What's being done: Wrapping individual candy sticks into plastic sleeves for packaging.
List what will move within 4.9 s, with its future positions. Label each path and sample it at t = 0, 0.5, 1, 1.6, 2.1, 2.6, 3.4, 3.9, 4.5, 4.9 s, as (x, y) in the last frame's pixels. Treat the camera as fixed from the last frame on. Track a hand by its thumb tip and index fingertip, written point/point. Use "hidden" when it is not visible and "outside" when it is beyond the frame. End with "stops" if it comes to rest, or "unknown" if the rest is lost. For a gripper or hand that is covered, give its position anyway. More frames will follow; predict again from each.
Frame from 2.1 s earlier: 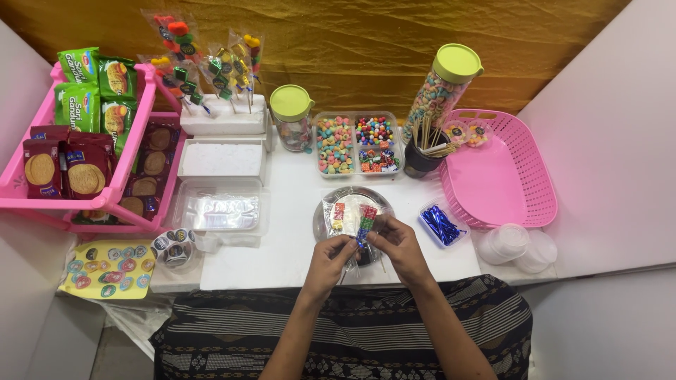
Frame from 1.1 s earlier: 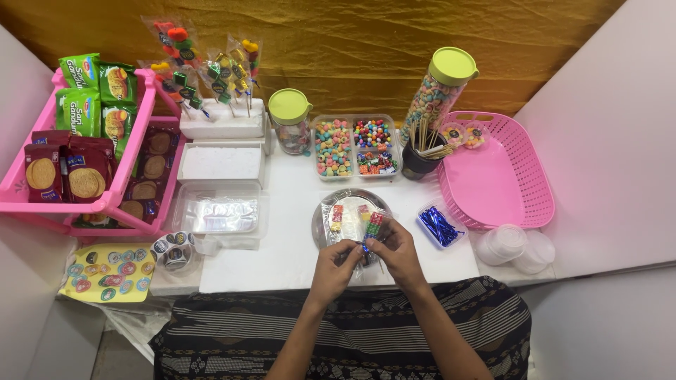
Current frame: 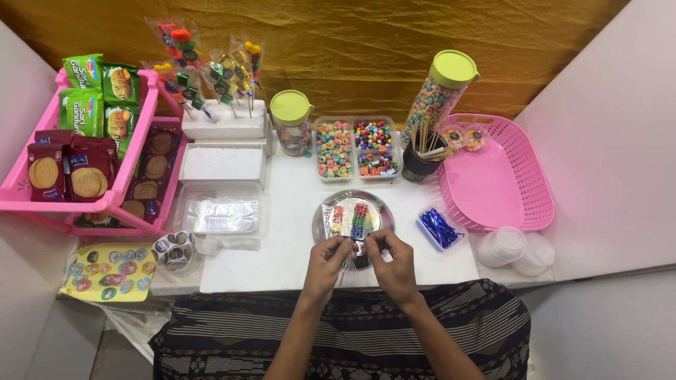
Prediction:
red, green and blue candy stick in clear sleeve: (358, 227) (356, 228) (367, 241) (355, 223) (361, 228) (363, 229) (365, 232) (367, 231) (361, 242) (366, 232)
left hand: (352, 239)/(360, 247) (347, 239)/(354, 250) (359, 251)/(361, 265) (351, 238)/(359, 245) (357, 241)/(365, 247) (360, 245)/(362, 243) (360, 250)/(363, 245) (364, 255)/(366, 251) (363, 265)/(359, 264) (363, 254)/(364, 250)
right hand: (366, 239)/(364, 247) (364, 239)/(361, 248) (361, 247)/(359, 251) (357, 242)/(358, 234) (357, 246)/(355, 244) (353, 248)/(354, 248) (360, 246)/(369, 254) (361, 250)/(369, 254) (359, 264)/(367, 262) (363, 252)/(372, 256)

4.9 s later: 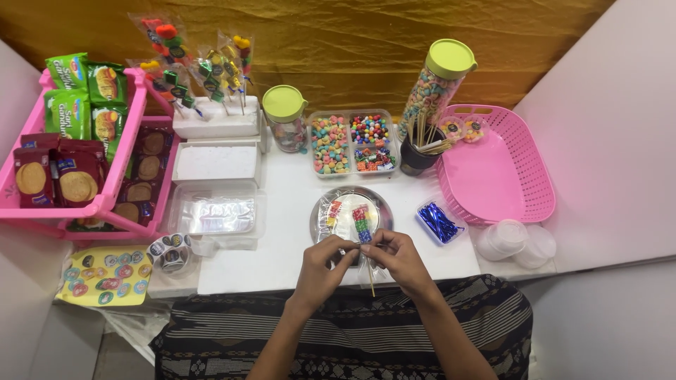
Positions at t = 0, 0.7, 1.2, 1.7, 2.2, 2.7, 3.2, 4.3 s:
red, green and blue candy stick in clear sleeve: (362, 229) (354, 238) (358, 234) (358, 231) (351, 235) (344, 238) (343, 225) (339, 215)
left hand: (359, 252)/(360, 247) (347, 251)/(351, 260) (354, 252)/(357, 254) (354, 253)/(355, 250) (341, 238)/(346, 237) (345, 234)/(341, 234) (344, 214)/(339, 214) (324, 247)/(323, 246)
right hand: (359, 250)/(369, 254) (356, 258)/(364, 255) (357, 252)/(365, 256) (359, 252)/(365, 254) (351, 254)/(359, 255) (344, 258)/(351, 260) (359, 245)/(362, 240) (354, 247)/(355, 242)

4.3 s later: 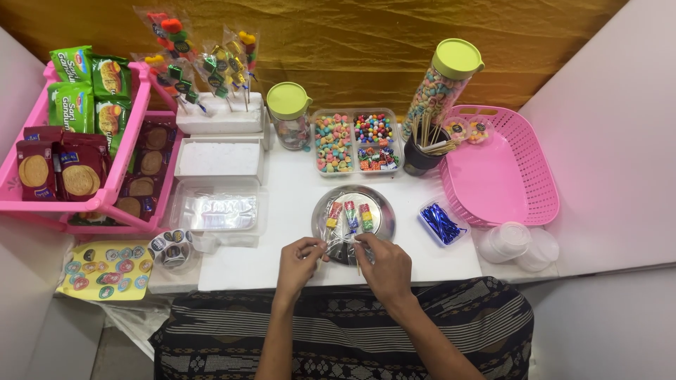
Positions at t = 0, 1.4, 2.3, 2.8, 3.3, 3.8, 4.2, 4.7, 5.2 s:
orange, red and yellow candy stick in clear sleeve: (333, 217) (317, 203) (343, 210) (332, 221) (330, 226) (318, 217) (315, 218) stops
left hand: (326, 245)/(325, 244) (306, 252)/(309, 244) (339, 264)/(338, 256) (304, 230)/(318, 225) (323, 229)/(323, 223) (311, 221)/(309, 215) (308, 221)/(305, 214) (313, 225)/(314, 219) (313, 228)/(309, 217)
right hand: (357, 246)/(358, 241) (368, 214)/(376, 206) (340, 234)/(342, 228) (334, 247)/(335, 237) (334, 252)/(338, 245) (353, 261)/(350, 258) (354, 277)/(349, 279) (353, 279)/(348, 282) (346, 291)/(343, 288)

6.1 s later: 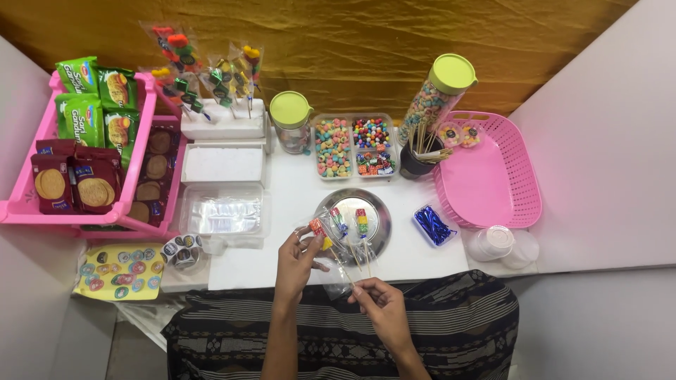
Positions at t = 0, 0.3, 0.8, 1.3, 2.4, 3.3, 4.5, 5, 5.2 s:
left hand: (320, 239)/(318, 227) (316, 236)/(319, 229) (313, 236)/(317, 231) (314, 238)/(315, 231) (317, 241)/(314, 230) (323, 251)/(322, 237) (326, 249)/(322, 235) (309, 240)/(308, 230) (307, 237)/(313, 233)
right hand: (354, 291)/(349, 290) (353, 292)/(349, 289) (354, 293)/(350, 289) (354, 292)/(350, 289) (350, 293)/(345, 296) (339, 273)/(338, 271) (331, 284)/(334, 272) (342, 296)/(340, 298) (347, 295)/(343, 298)

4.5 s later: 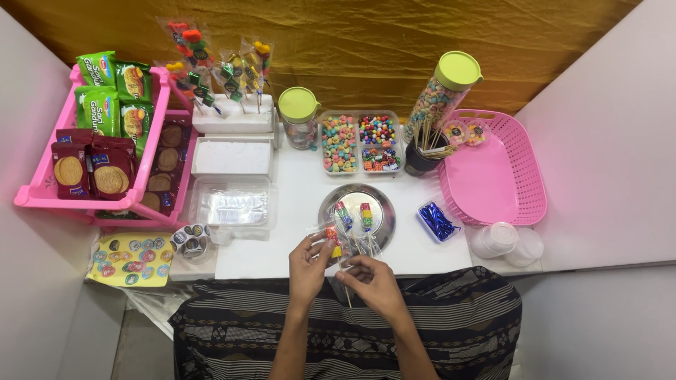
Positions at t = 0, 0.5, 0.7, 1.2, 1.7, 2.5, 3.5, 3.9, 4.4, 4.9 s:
orange, red and yellow candy stick in clear sleeve: (334, 244) (320, 235) (321, 237) (326, 238) (326, 236) (325, 236) (336, 244) (336, 244) (340, 243) (347, 235)
left hand: (333, 245)/(330, 232) (317, 236)/(316, 227) (315, 232)/(321, 229) (321, 235)/(325, 228) (322, 235)/(325, 227) (325, 239)/(329, 233) (340, 245)/(336, 236) (339, 243)/(336, 235) (339, 244)/(336, 232) (336, 255)/(336, 249)
right hand: (338, 280)/(341, 268) (348, 291)/(346, 294) (353, 291)/(349, 294) (358, 289)/(354, 289) (359, 288)/(354, 288) (362, 285)/(353, 288) (340, 265)/(339, 262) (340, 269)/(337, 261) (343, 264)/(338, 265) (347, 258)/(343, 255)

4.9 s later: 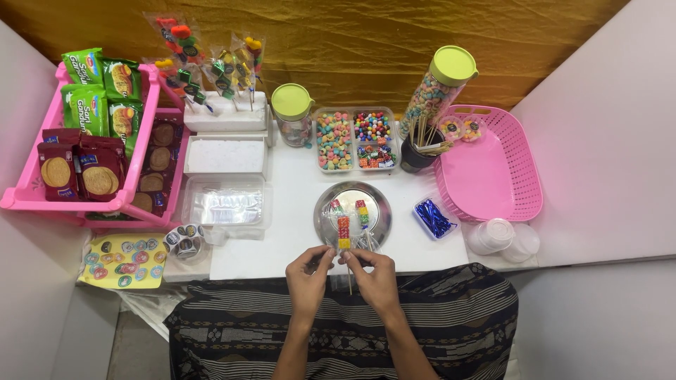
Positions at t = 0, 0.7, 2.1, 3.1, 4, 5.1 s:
orange, red and yellow candy stick in clear sleeve: (343, 234) (345, 235) (349, 241) (353, 242) (351, 244) (348, 248)
left hand: (333, 254)/(333, 248) (343, 257)/(343, 251) (345, 261)/(342, 253) (345, 263)/(348, 255) (343, 262)/(345, 251) (352, 266)/(356, 266)
right hand: (344, 257)/(340, 254) (346, 258)/(342, 251) (348, 262)/(340, 256) (348, 266)/(347, 261) (346, 269)/(339, 263) (343, 272)/(353, 277)

